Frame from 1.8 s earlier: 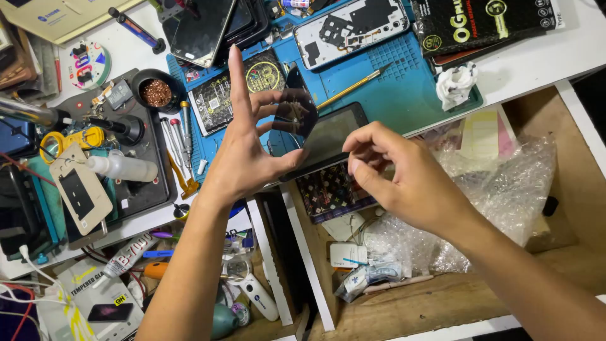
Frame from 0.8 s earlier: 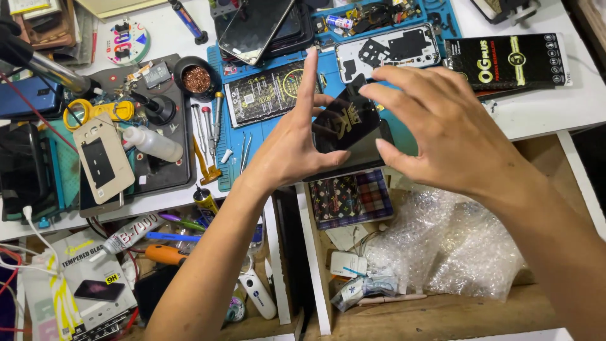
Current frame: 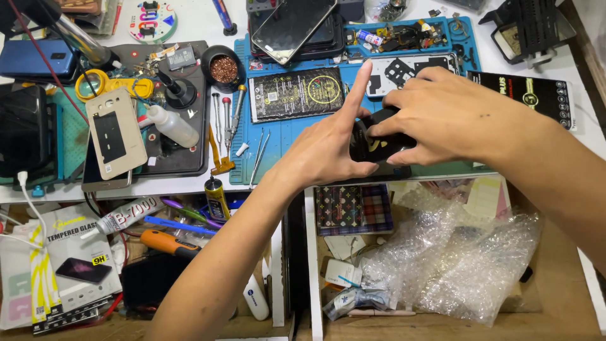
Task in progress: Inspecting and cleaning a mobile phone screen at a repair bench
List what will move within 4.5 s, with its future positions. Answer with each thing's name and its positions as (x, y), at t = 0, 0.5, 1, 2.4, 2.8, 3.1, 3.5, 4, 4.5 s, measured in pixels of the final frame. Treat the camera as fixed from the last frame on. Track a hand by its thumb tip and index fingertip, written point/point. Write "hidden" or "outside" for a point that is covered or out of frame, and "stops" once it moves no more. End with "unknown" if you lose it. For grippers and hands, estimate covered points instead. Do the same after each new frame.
glass screen protector with gold print: (383, 134) (365, 144) (363, 146) (365, 148) stops
left hand: (372, 170)/(367, 65) (321, 186)/(307, 144) (331, 214)/(318, 166) (300, 213)/(307, 163) (297, 212)/(303, 161) (296, 213)/(303, 162) (295, 212)/(304, 162) (300, 215)/(315, 167) (297, 214)/(305, 163)
right hand: (391, 163)/(376, 138) (395, 166)/(374, 137) (393, 170)/(371, 139) (395, 174)/(372, 142) stops

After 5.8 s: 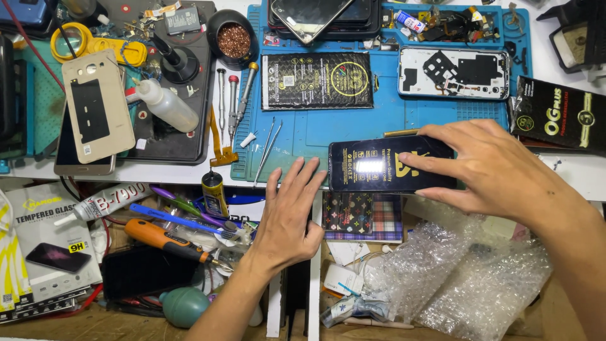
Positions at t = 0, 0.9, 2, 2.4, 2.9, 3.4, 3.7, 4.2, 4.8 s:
left hand: (312, 226)/(323, 171) (311, 226)/(326, 173) (309, 225)/(326, 172) (310, 225)/(327, 172) (311, 224)/(327, 172) (312, 224)/(327, 172) (312, 223)/(327, 173) (307, 215)/(325, 171) (308, 216)/(327, 171)

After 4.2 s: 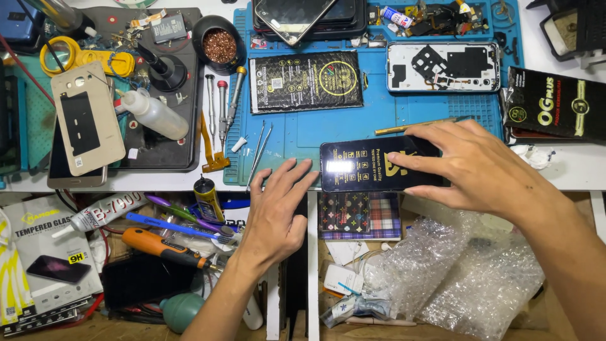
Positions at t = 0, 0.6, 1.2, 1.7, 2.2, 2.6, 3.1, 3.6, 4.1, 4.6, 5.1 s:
left hand: (299, 217)/(315, 173) (300, 218)/(317, 173) (303, 211)/(329, 169) (302, 212)/(327, 169) (301, 210)/(328, 168) (302, 210)/(329, 168) (302, 209)/(328, 168) (301, 210)/(328, 168) (330, 207)/(328, 169) (326, 195)/(329, 169) (326, 194)/(328, 168)

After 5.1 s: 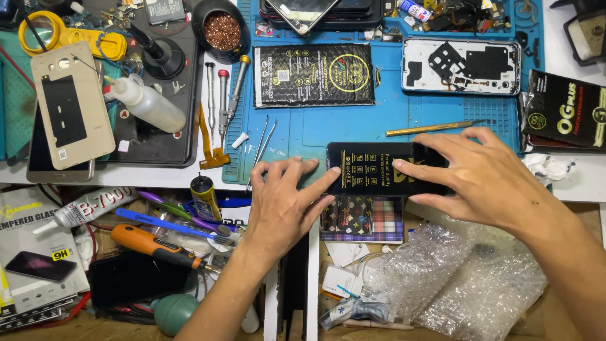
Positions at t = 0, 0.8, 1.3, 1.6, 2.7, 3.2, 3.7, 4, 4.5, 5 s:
left hand: (332, 198)/(336, 171) (331, 197)/(336, 170) (332, 197)/(335, 170) (331, 197)/(335, 171) (332, 196)/(336, 170) (331, 197)/(335, 171) (332, 199)/(335, 171) (337, 207)/(335, 170) (329, 208)/(330, 165) (319, 208)/(325, 164)
right hand: (417, 202)/(396, 166) (415, 202)/(395, 166) (415, 201)/(396, 167) (416, 201)/(395, 168) (411, 202)/(392, 167) (413, 201)/(394, 167) (405, 221)/(389, 169) (396, 221)/(396, 165) (383, 211)/(381, 160) (368, 207)/(346, 159)

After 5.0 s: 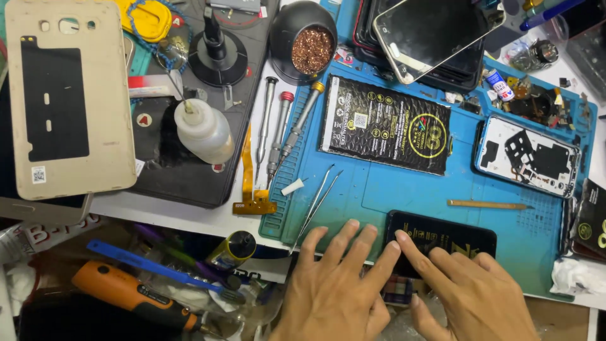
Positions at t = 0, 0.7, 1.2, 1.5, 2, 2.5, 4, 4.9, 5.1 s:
glass screen protector with gold print: (440, 248) (440, 248) (440, 248) (440, 248) (440, 248) (440, 248) (538, 314) outside outside
black smartphone: (440, 248) (440, 248) (440, 248) (440, 248) (440, 248) (440, 248) (539, 315) outside outside
left hand: (374, 294)/(393, 245) (398, 274)/(423, 238) (425, 210)/(410, 195) (469, 237)/(442, 214) (435, 293)/(448, 218) (423, 282)/(437, 209) (530, 325)/(527, 295) outside outside
right hand: (418, 293)/(401, 232) (412, 297)/(398, 227) (413, 310)/(397, 274) outside/(421, 306) (420, 317)/(391, 296) (434, 335)/(400, 311) outside/(441, 305) outside outside

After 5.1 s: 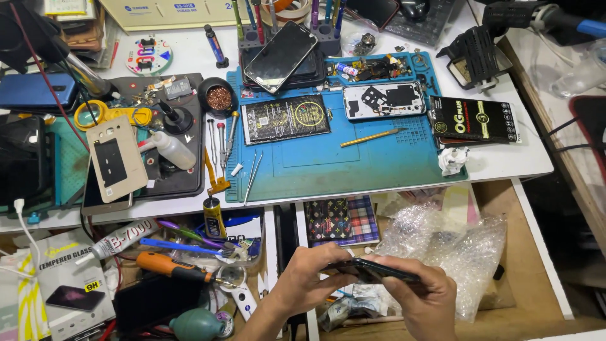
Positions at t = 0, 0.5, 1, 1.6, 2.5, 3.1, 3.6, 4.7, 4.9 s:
glass screen protector with gold print: (371, 271) (366, 275) (363, 280) (363, 280) (368, 276) (373, 275) (381, 273) (385, 274) (405, 253)
black smartphone: (371, 270) (368, 273) (365, 279) (364, 278) (369, 275) (374, 274) (381, 272) (385, 274) (405, 253)
left hand: (357, 279)/(352, 261) (354, 283)/(358, 264) (354, 286)/(351, 269) (357, 286)/(354, 271) (363, 289)/(355, 275) (362, 290)/(356, 280) (369, 285)/(355, 256) (378, 282)/(367, 203) (344, 243)/(342, 202)
right hand: (383, 278)/(379, 262) (382, 272)/(380, 258) (371, 261)/(367, 252) (374, 280)/(373, 264) (386, 271)/(388, 256) (389, 268)/(391, 237) (380, 278)/(380, 266) (386, 276)/(388, 262) (425, 242)/(426, 225)

